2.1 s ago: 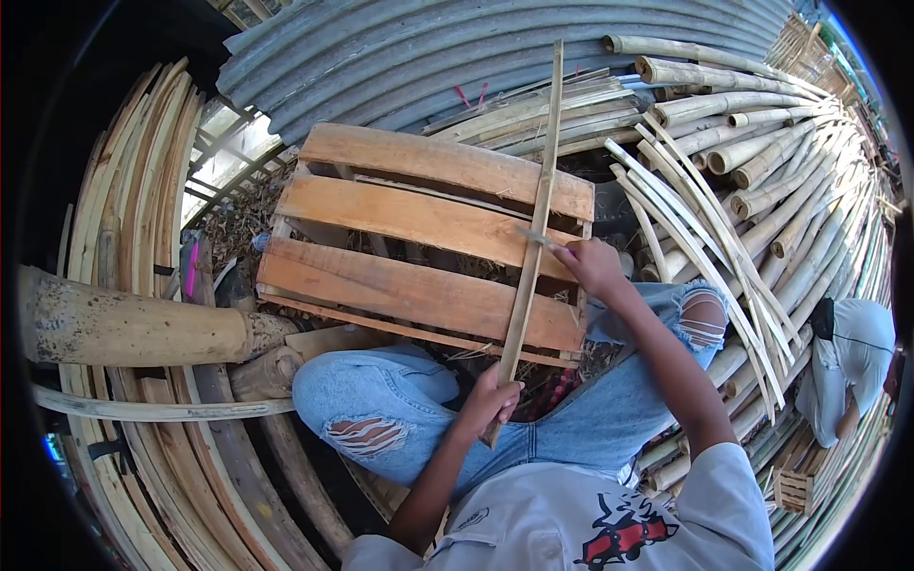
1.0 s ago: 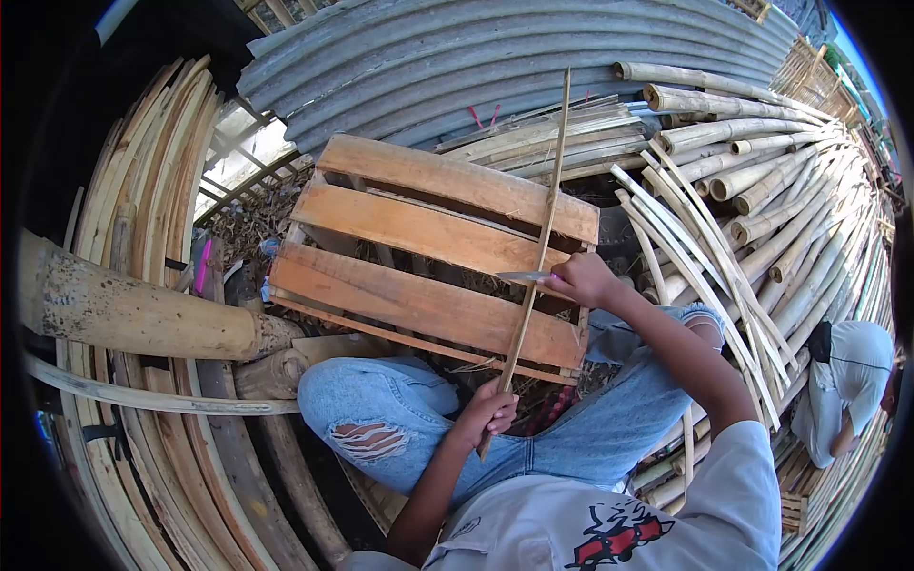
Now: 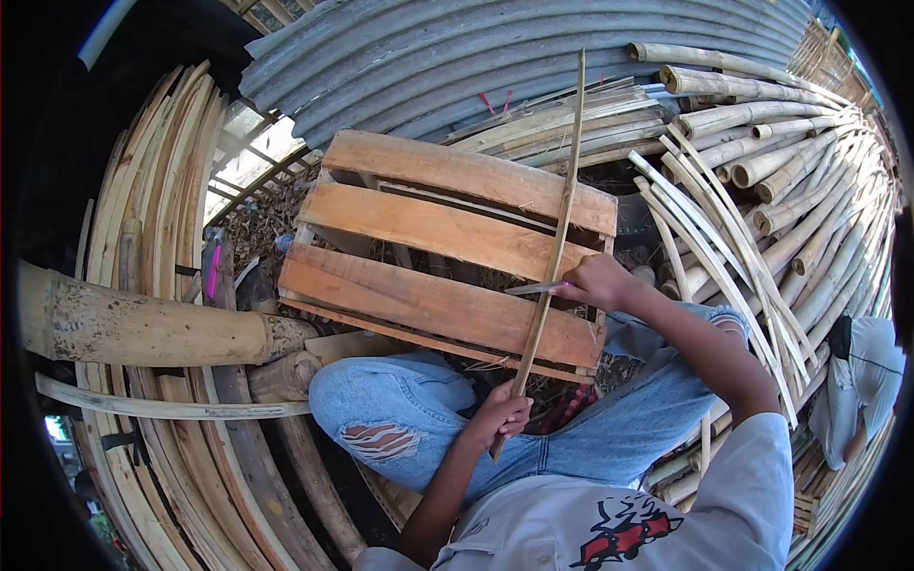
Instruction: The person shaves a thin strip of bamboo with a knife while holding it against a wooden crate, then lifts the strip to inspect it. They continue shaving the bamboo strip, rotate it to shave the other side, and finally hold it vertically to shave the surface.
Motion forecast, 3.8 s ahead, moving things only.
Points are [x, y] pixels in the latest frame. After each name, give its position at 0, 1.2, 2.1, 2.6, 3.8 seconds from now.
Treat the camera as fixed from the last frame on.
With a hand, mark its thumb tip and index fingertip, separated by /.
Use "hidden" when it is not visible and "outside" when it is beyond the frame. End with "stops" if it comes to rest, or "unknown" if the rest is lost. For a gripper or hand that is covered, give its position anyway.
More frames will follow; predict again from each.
small knife with pink handle: [550, 287] [564, 277] [568, 275] [587, 244] [598, 198]
left hand: [531, 400]/[518, 399] [533, 392]/[522, 395] [544, 387]/[535, 389] [546, 392]/[538, 393] [536, 401]/[524, 402]
right hand: [553, 293]/[581, 289] [569, 273]/[591, 279] [578, 290]/[586, 291] [601, 252]/[613, 259] [607, 207]/[617, 210]

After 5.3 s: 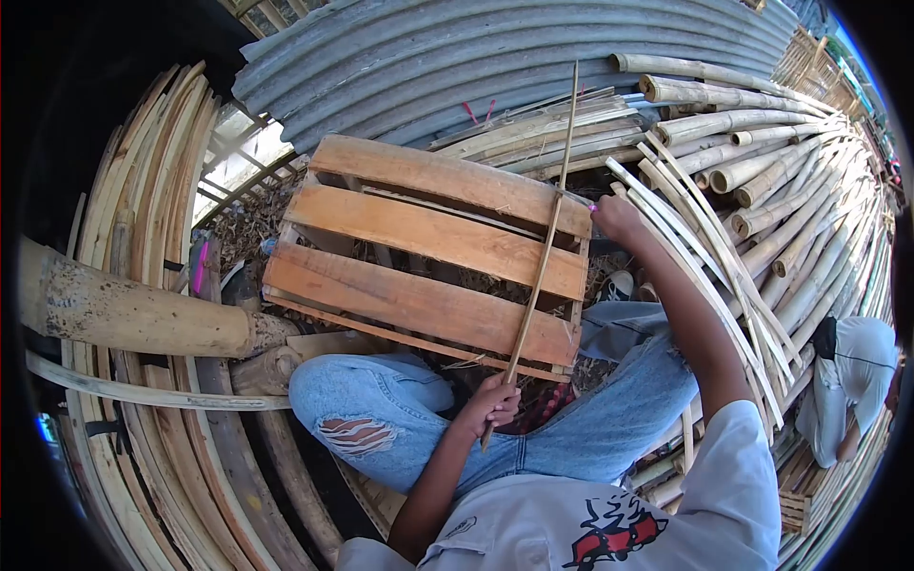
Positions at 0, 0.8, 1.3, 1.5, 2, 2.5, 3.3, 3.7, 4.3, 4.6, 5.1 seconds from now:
thin bamboo strip: [547, 250] [548, 248] [545, 249] [545, 250] [546, 257] [549, 251] [559, 253] [562, 255] [564, 255] [568, 254] [526, 272]
small knife with pink handle: [586, 203] [550, 286] [558, 271] [552, 276] [565, 255] [553, 266] [607, 190] [597, 197] [598, 179] [606, 161] [565, 183]
left hand: [519, 390]/[506, 392] [519, 391]/[504, 393] [515, 389]/[500, 391] [516, 389]/[502, 391] [517, 393]/[505, 394] [520, 391]/[508, 390] [520, 401]/[509, 398] [524, 402]/[512, 400] [527, 397]/[519, 396] [517, 413]/[505, 412] [524, 301]/[510, 299]
right hand: [593, 210]/[603, 214] [565, 287]/[578, 289] [566, 283]/[577, 283] [563, 283]/[576, 284] [572, 260]/[584, 263] [567, 267]/[580, 268] [615, 195]/[622, 200] [610, 209]/[617, 212] [585, 184]/[587, 204] [595, 165]/[585, 179] [549, 190]/[545, 208]

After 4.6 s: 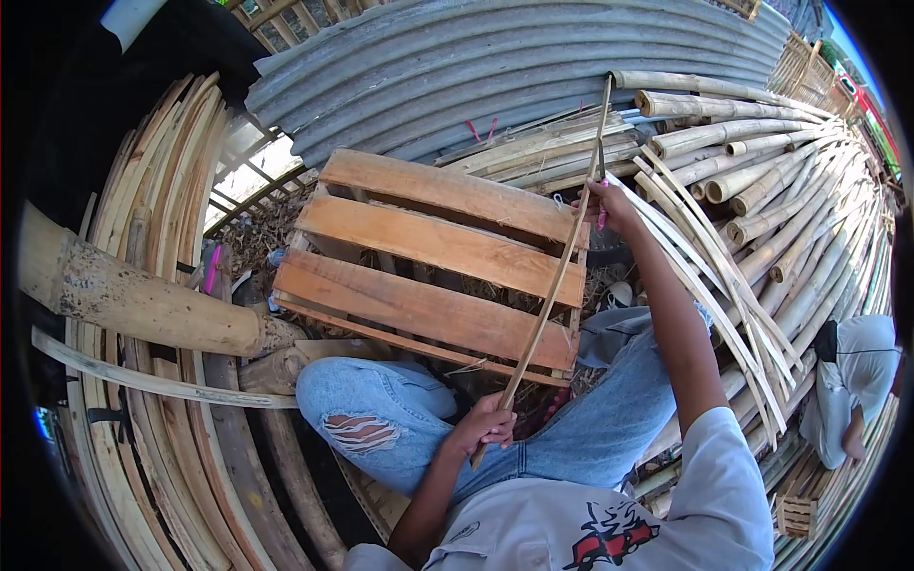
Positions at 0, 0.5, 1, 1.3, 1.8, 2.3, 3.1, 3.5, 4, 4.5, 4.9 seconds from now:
thin bamboo strip: [566, 261] [525, 278] [522, 267] [507, 254] [503, 257] [517, 273] [490, 239] [480, 236] [488, 230] [497, 235] [496, 254]
small knife with pink handle: [601, 174] [561, 195] [537, 222] [531, 232] [532, 233] [530, 247] [544, 214] [522, 227] [530, 228] [533, 224] [542, 221]
left hand: [517, 414]/[505, 413] [523, 304]/[510, 304] [534, 298]/[527, 296] [521, 277]/[508, 282] [509, 290]/[502, 288] [514, 307]/[511, 301] [499, 274]/[490, 274] [490, 275]/[482, 271] [487, 283]/[476, 279] [491, 292]/[479, 285] [493, 297]/[481, 289]
right hand: [591, 178]/[582, 192] [547, 201]/[543, 218] [526, 232]/[527, 251] [529, 240]/[546, 249] [540, 238]/[552, 241] [540, 252]/[551, 257] [550, 232]/[559, 225] [516, 239]/[532, 243] [534, 237]/[546, 241] [538, 235]/[552, 243] [547, 232]/[559, 242]

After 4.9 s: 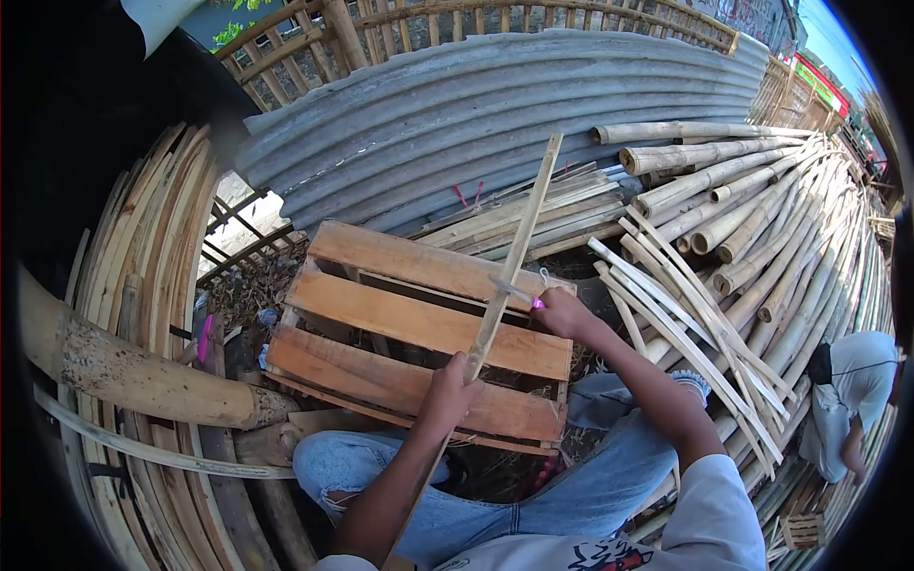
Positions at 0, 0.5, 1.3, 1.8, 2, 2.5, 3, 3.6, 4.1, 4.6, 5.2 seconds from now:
thin bamboo strip: [483, 340] [497, 343] [490, 323] [493, 336] [503, 331] [492, 324] [499, 333] [492, 337] [470, 345] [472, 375] [476, 369]
small knife with pink handle: [528, 300] [527, 308] [500, 348] [532, 285] [504, 343] [499, 343] [536, 280] [554, 268] [534, 301] [493, 364] [488, 357]
left hand: [481, 382]/[469, 373] [495, 387]/[486, 381] [485, 383]/[482, 376] [483, 388]/[481, 381] [490, 387]/[486, 380] [481, 384]/[477, 378] [489, 389]/[484, 383] [490, 380]/[483, 378] [481, 368]/[468, 367] [480, 376]/[481, 379] [481, 386]/[479, 385]
right hand: [533, 311]/[546, 318] [534, 318]/[546, 324] [516, 352]/[529, 353] [535, 300]/[547, 308] [519, 346]/[534, 346] [514, 346]/[530, 347] [544, 293]/[556, 301] [560, 278]/[570, 285] [532, 311]/[549, 318] [498, 370]/[514, 379] [490, 364]/[514, 366]

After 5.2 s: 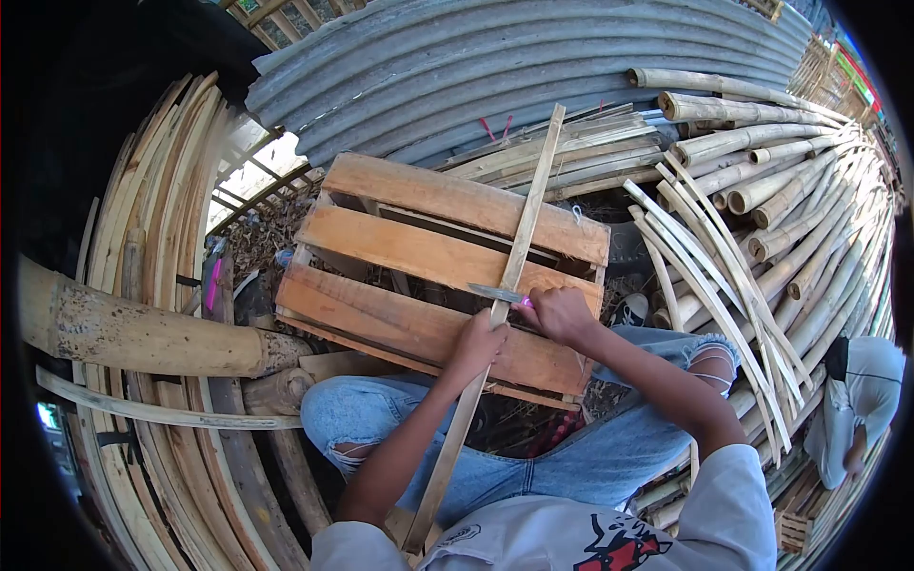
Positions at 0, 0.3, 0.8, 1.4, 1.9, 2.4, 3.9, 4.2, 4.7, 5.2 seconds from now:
thin bamboo strip: [500, 311] [502, 312] [501, 318] [498, 310] [501, 307] [500, 313] [502, 312] [504, 322] [509, 321] [508, 332]
small knife with pink handle: [514, 298] [514, 295] [515, 303] [512, 305] [528, 276] [512, 306] [520, 294] [544, 257] [545, 256] [558, 254]
left hand: [505, 331]/[503, 329] [510, 330]/[506, 328] [513, 335]/[507, 334] [511, 325]/[508, 323] [512, 326]/[506, 325] [512, 334]/[505, 332] [508, 338]/[503, 337] [513, 346]/[506, 346] [515, 350]/[509, 348] [505, 376]/[501, 375]
right hand: [516, 307]/[541, 310] [514, 306]/[540, 309] [522, 304]/[548, 309] [518, 311]/[545, 314] [527, 282]/[552, 290] [518, 304]/[543, 311] [522, 304]/[549, 304] [548, 265]/[571, 273] [548, 265]/[571, 276] [560, 258]/[577, 274]

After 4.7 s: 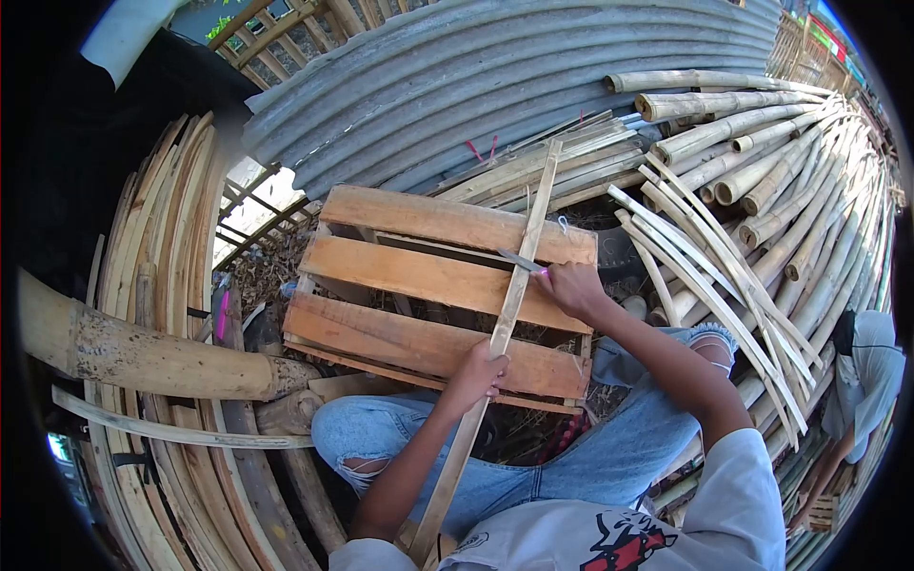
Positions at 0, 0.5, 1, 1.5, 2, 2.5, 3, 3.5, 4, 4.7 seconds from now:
thin bamboo strip: [503, 331] [502, 341] [483, 361] [488, 358] [501, 358] [507, 361] [510, 351] [515, 330] [511, 337] [493, 340]
small knife with pink handle: [534, 267] [547, 264] [580, 231] [511, 325] [525, 308] [547, 256] [546, 261] [537, 288] [549, 255] [551, 229]
left hand: [511, 358]/[505, 357] [503, 384]/[499, 383] [483, 433]/[478, 429] [486, 419]/[482, 427] [494, 435]/[487, 445] [502, 428]/[495, 439] [526, 361]/[499, 346] [523, 342]/[504, 341] [521, 363]/[509, 370] [496, 377]/[484, 389]
right hand: [538, 275]/[561, 284] [548, 268]/[568, 282] [582, 236]/[598, 250] [514, 332]/[540, 331] [525, 313]/[552, 319] [546, 264]/[574, 277] [549, 265]/[568, 282] [533, 291]/[557, 305] [547, 259]/[572, 275] [555, 238]/[577, 259]

